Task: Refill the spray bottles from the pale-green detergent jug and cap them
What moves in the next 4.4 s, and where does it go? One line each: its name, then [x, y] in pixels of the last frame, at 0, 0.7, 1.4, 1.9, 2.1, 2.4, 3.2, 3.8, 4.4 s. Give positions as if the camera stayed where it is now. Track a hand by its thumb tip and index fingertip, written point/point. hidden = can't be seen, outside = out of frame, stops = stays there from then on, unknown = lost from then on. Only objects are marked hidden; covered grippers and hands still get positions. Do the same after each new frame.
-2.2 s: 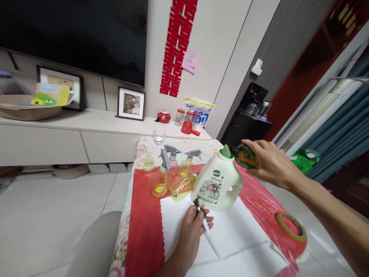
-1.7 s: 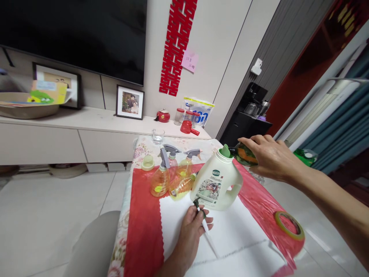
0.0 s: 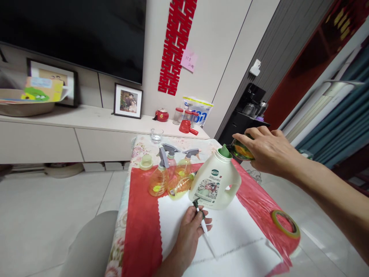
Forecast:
dark green round bottle: [243, 149] [240, 145] [238, 141] [237, 142] [236, 141] [236, 141] [256, 197] [230, 235] [227, 243]
black pump head with white tube: [201, 218] [201, 217] [200, 217] [201, 217] [201, 218] [200, 218] [195, 206] [199, 208] [201, 211]
left hand: [204, 209]/[202, 210] [203, 209]/[202, 210] [202, 210]/[201, 210] [202, 210]/[201, 210] [203, 210]/[202, 210] [203, 210]/[202, 209] [195, 203]/[194, 198] [201, 208]/[198, 199] [206, 214]/[205, 208]
right hand: [256, 154]/[235, 136] [252, 146]/[231, 137] [251, 142]/[229, 137] [248, 143]/[228, 139] [243, 143]/[227, 139] [242, 143]/[226, 140] [252, 209]/[250, 174] [232, 250]/[226, 210] [225, 241]/[228, 210]

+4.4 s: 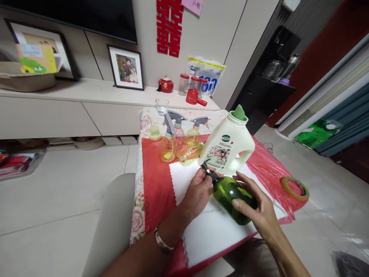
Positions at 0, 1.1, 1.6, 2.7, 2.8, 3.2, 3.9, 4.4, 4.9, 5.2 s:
dark green round bottle: [234, 200] [223, 194] [192, 175] [181, 172] stops
black pump head with white tube: [210, 172] [205, 164] [191, 158] [184, 151] stops
left hand: [214, 176]/[213, 171] [208, 172]/[209, 166] [199, 182]/[191, 159] [203, 203]/[205, 204] [209, 204]/[211, 211] [203, 188]/[201, 209] [199, 186]/[197, 206] [201, 185]/[198, 206] stops
right hand: [233, 198]/[237, 174] [238, 186]/[216, 183] [225, 184]/[220, 175] [226, 194]/[216, 204] [226, 195]/[216, 209] [236, 193]/[226, 211] [230, 190]/[220, 208] stops

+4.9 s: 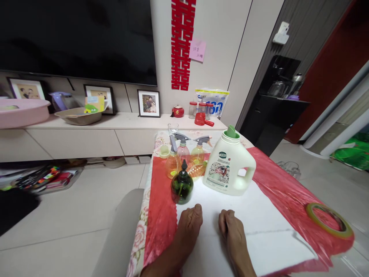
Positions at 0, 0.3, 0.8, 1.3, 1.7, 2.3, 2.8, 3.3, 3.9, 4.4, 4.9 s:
dark green round bottle: [182, 188] [182, 188] [182, 188] [182, 188] [182, 188] [182, 188] [182, 185] [188, 189] [205, 206] stops
black pump head with white tube: [184, 167] [184, 167] [184, 167] [184, 167] [184, 167] [184, 167] [184, 168] [193, 171] [214, 191] [212, 188] [211, 187]
left hand: [202, 201]/[198, 225] [201, 202]/[198, 226] [201, 202]/[198, 225] [201, 203]/[198, 226] [201, 203]/[197, 226] [201, 205]/[200, 231] [188, 189]/[170, 174] [195, 198]/[179, 177] [208, 214]/[199, 190] stops
right hand: [229, 209]/[223, 233] [228, 209]/[223, 232] [228, 210]/[223, 233] [227, 209]/[223, 233] [226, 209]/[223, 234] [225, 209]/[223, 233] [222, 211]/[223, 233] [217, 215]/[217, 219] [200, 198]/[218, 177] [200, 196]/[218, 175] [200, 195]/[219, 173]

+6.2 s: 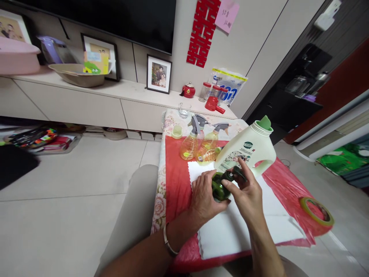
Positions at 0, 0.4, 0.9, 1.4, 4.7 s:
dark green round bottle: [220, 187] [219, 185] [201, 172] [210, 179] [222, 187]
black pump head with white tube: [234, 174] [270, 158] [227, 167] hidden [204, 170]
pale-green detergent jug: [247, 151] [247, 151] [247, 151] [247, 151] [294, 203]
left hand: [224, 197]/[216, 171] [223, 196]/[213, 171] [210, 178]/[190, 160] [217, 185]/[203, 165] [226, 200]/[216, 173]
right hand: [224, 178]/[239, 158] [265, 164]/[285, 145] [227, 171]/[224, 162] [218, 174]/[216, 173] [317, 199]/[306, 183]

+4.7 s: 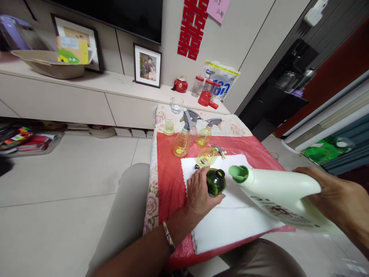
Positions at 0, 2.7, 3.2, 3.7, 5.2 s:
pale-green detergent jug: [283, 194] [282, 191] [280, 190] [283, 189] [277, 184]
right hand: [303, 189]/[294, 174] [303, 186]/[294, 168] [299, 181]/[290, 166] [301, 180]/[293, 166] [294, 175]/[285, 161]

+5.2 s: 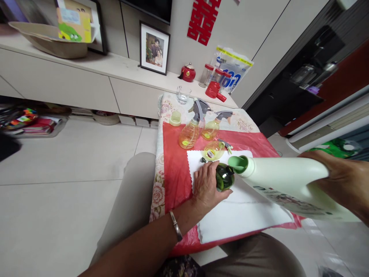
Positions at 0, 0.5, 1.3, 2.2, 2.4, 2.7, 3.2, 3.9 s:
pale-green detergent jug: [288, 184] [288, 184] hidden [296, 191] stops

